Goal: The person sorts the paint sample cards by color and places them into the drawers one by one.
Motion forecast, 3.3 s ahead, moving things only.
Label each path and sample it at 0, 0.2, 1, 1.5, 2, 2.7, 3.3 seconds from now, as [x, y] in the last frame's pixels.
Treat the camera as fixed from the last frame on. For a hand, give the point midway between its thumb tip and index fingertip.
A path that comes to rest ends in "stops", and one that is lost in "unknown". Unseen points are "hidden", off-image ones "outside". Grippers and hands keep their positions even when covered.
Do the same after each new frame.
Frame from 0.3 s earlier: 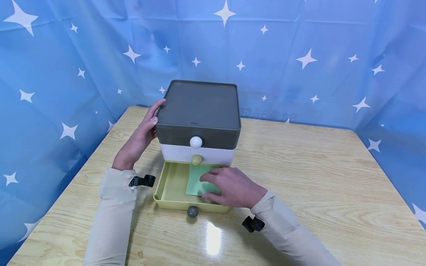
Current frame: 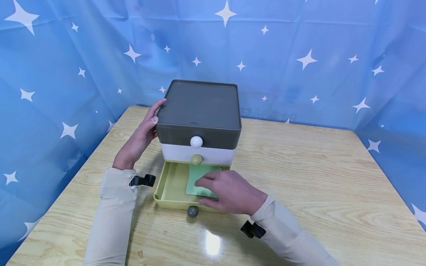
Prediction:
light green paint sample card: [204, 181] [204, 181] [204, 181] [205, 180] [205, 172] hidden hidden
yellow-green drawer with gray knob: [193, 188] [193, 188] [193, 187] [194, 186] [196, 177] [196, 169] [195, 167]
right hand: [203, 195] [198, 204] [202, 214] [203, 214] [204, 197] [203, 180] [202, 175]

